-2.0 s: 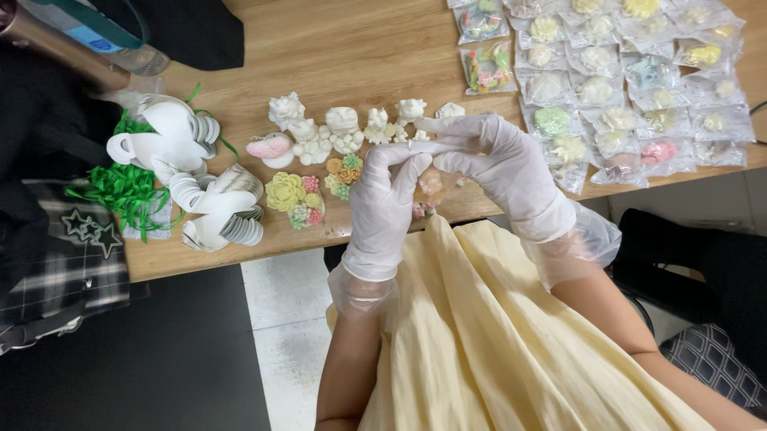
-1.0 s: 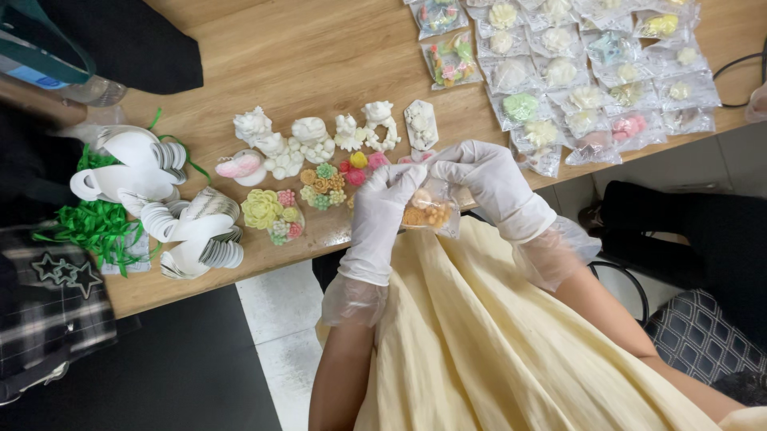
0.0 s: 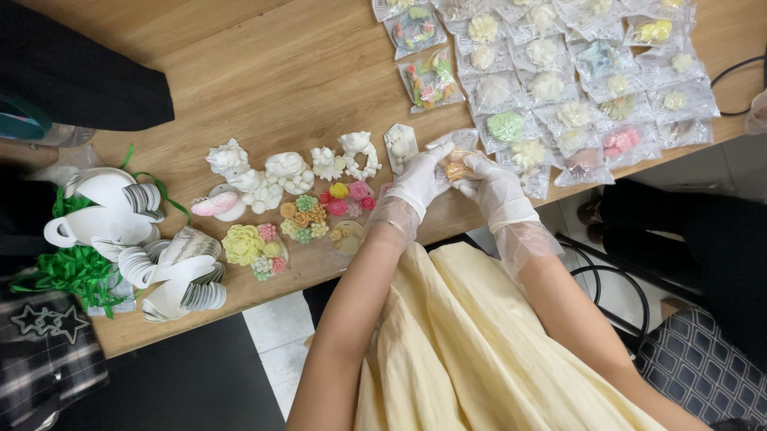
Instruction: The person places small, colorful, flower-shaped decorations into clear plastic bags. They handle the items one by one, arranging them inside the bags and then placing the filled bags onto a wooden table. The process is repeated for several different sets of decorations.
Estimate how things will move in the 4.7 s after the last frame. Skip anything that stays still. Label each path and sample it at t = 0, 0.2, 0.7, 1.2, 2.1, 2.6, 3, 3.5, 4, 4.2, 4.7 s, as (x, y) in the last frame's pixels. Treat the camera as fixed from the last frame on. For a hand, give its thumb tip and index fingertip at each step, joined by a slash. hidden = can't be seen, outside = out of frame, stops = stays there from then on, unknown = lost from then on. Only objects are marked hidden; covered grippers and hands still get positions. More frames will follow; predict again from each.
clear bag with orange flower decoration: (455, 160) (449, 148) (439, 129) (436, 128) (432, 160) stops
left hand: (451, 141)/(455, 141) (445, 135)/(448, 135) (415, 179)/(414, 172) (320, 240)/(330, 228) (347, 292)/(308, 262) (166, 322)/(149, 317) (61, 386)/(25, 377) unknown
right hand: (468, 156)/(460, 150) (463, 144)/(460, 141) (441, 164)/(441, 142) (456, 118)/(452, 119) (396, 234)/(396, 227) (399, 231)/(398, 229) (329, 221)/(324, 207) unknown

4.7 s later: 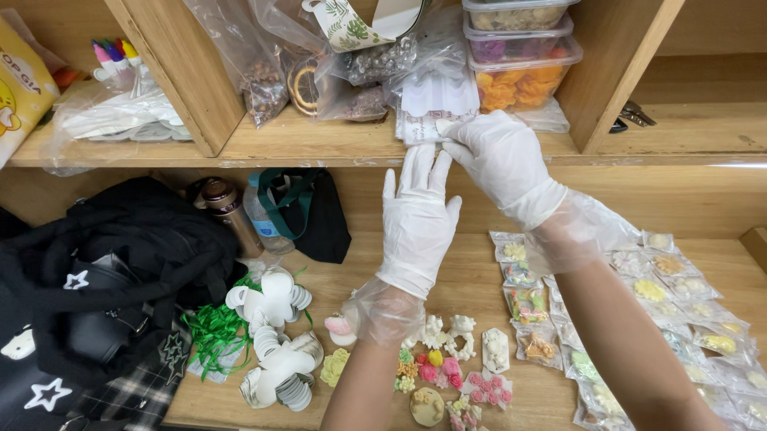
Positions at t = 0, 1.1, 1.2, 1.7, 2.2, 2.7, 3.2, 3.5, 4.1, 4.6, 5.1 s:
clear bag with printed white label: (429, 127) (460, 386) (461, 395) (472, 424) (460, 407) (456, 402) (455, 381) (445, 352) (457, 361) (372, 376) (342, 394)
left hand: (459, 200)/(444, 149) (465, 370)/(471, 363) (466, 387)/(472, 376) (464, 420)/(470, 383) (467, 402)/(444, 330) (458, 375)/(446, 356) (454, 367)/(450, 365) (464, 373)/(453, 366) (483, 376)/(445, 339) (362, 385)/(366, 378) (332, 397)/(334, 390)
right hand: (446, 148)/(451, 138) (453, 380)/(443, 332) (461, 382)/(451, 355) (494, 373)/(499, 385) (474, 370)/(468, 367) (464, 383)/(450, 363) (464, 361)/(447, 361) (472, 374)/(465, 355) (467, 392)/(452, 347) (424, 385)/(420, 376) outside/(420, 382)

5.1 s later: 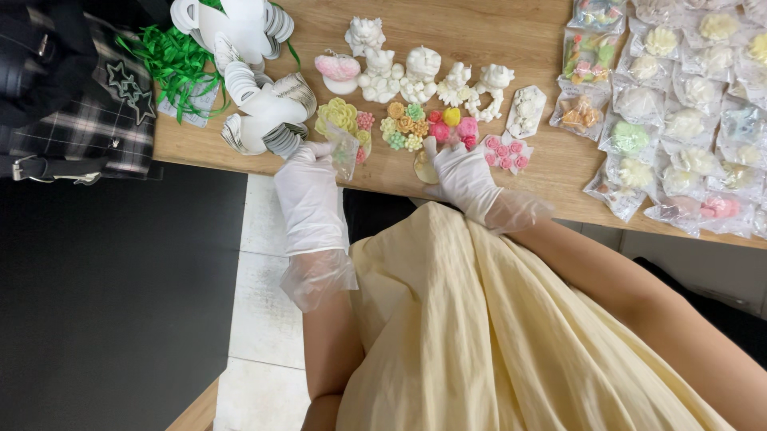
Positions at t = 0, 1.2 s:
clear bag with printed white label: (343, 151) (391, 146)
round pale yellow decoration: (428, 166) (441, 156)
left hand: (331, 153)/(333, 145) (375, 146)/(379, 138)
right hand: (429, 192)/(435, 139) (432, 177)/(447, 120)

